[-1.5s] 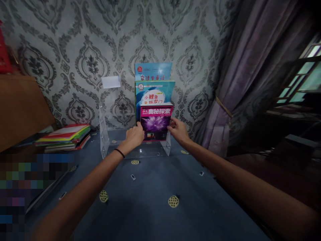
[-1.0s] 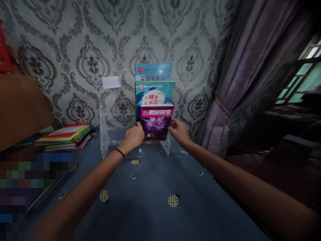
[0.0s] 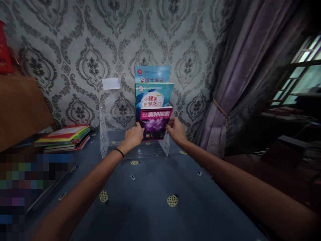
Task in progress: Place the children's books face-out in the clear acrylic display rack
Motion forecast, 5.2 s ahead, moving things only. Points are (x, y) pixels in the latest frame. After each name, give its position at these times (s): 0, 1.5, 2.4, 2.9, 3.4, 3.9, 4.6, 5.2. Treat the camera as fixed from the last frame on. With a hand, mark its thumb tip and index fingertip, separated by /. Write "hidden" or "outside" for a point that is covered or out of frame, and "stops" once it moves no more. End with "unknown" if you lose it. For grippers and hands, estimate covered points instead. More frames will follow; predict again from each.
blue Earth book with black back cover: (25, 185) (25, 185) (25, 185) (25, 185) (25, 185) (25, 185) (23, 194) (53, 190)
left hand: (143, 129)/(139, 127) (143, 127)/(139, 127) (138, 128)/(134, 128) (92, 167)/(91, 160) (35, 201)/(29, 187) (25, 208)/(32, 192) (17, 211)/(33, 200) (52, 211)/(63, 200)
right hand: (166, 125)/(165, 120) (165, 126)/(162, 121) (164, 128)/(162, 123) (135, 173)/(130, 172) (100, 198)/(94, 201) (102, 198)/(96, 202) (99, 200)/(94, 203) (57, 192)/(66, 190)

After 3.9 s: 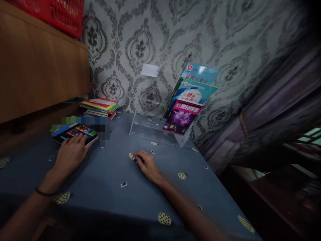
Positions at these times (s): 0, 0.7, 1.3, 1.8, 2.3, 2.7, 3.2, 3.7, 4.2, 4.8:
blue Earth book with black back cover: (76, 134) (78, 136) (100, 140) (96, 128) (81, 114) (87, 122) (101, 138) (137, 159) stops
left hand: (87, 144)/(86, 137) (83, 144)/(88, 142) (104, 152)/(108, 149) (99, 146)/(100, 138) (61, 119)/(65, 121) (82, 131)/(83, 133) (90, 143)/(92, 139) (119, 141)/(123, 141) (123, 141)/(126, 142) (120, 141)/(125, 143)
right hand: (135, 156)/(130, 157) (134, 157)/(129, 157) (110, 141)/(111, 143) (102, 130)/(103, 130) (90, 126)/(90, 128) (104, 125)/(96, 132) (112, 132)/(111, 136) (140, 144)/(136, 144) (125, 159)/(120, 157) (115, 167)/(109, 164)

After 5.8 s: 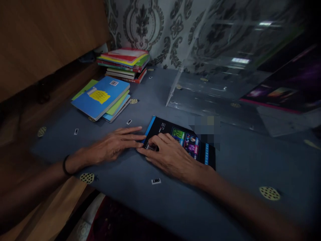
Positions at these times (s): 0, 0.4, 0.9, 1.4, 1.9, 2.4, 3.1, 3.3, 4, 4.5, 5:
left hand: (127, 145)/(145, 147) (130, 144)/(146, 143) (136, 140)/(149, 140) (139, 135)/(153, 136) (142, 132)/(153, 134) (152, 123)/(161, 119) (160, 122)/(163, 121) (160, 124)/(170, 120) (168, 128)/(181, 124) (177, 132)/(189, 127) (183, 133)/(198, 130)
right hand: (145, 154)/(138, 149) (146, 154)/(137, 149) (150, 149)/(143, 145) (147, 145)/(142, 130) (147, 141)/(147, 125) (155, 137)/(157, 115) (172, 146)/(174, 129) (175, 148)/(176, 130) (181, 144)/(179, 132) (208, 133)/(199, 128) (221, 131)/(213, 126)

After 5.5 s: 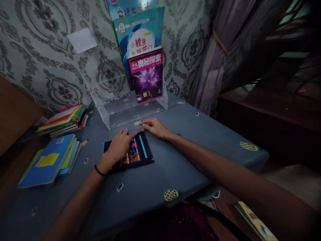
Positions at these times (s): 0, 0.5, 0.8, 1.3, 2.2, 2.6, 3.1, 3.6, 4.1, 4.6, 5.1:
blue Earth book with black back cover: (127, 152) (127, 152) (127, 152) (127, 152) (127, 152) (127, 152) (126, 153) (123, 155) (123, 142) (127, 160) (134, 162)
left hand: (126, 140)/(137, 133) (131, 139)/(141, 132) (130, 139)/(142, 132) (132, 143)/(146, 137) (137, 156)/(153, 157) (138, 167)/(155, 167) (129, 168)/(123, 148) (127, 171)/(124, 155) (106, 151)/(107, 155) (106, 161)/(105, 171) (101, 152)/(110, 145)
right hand: (142, 125)/(138, 125) (143, 126)/(137, 126) (142, 125)/(138, 125) (142, 126)/(138, 126) (142, 126)/(138, 126) (142, 126)/(138, 126) (137, 138)/(134, 135) (137, 165)/(133, 149) (137, 143)/(138, 135) (126, 137)/(134, 136) (129, 143)/(127, 142)

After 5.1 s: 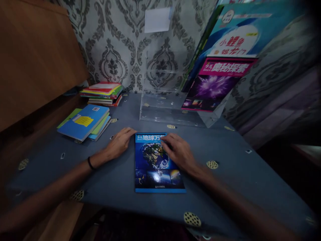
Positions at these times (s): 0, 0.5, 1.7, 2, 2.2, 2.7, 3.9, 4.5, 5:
left hand: (130, 136)/(139, 134) (129, 140)/(141, 135) (142, 139)/(148, 136) (144, 138)/(150, 137) (146, 138)/(153, 137) (153, 136)/(161, 136) (157, 138)/(169, 139) (158, 145)/(171, 145) (163, 156)/(177, 159)
right hand: (161, 142)/(158, 141) (138, 144)/(138, 135) (148, 143)/(149, 136) (161, 138)/(156, 132) (171, 136)/(165, 130) (176, 132)/(171, 126) (176, 131)/(171, 127) stops

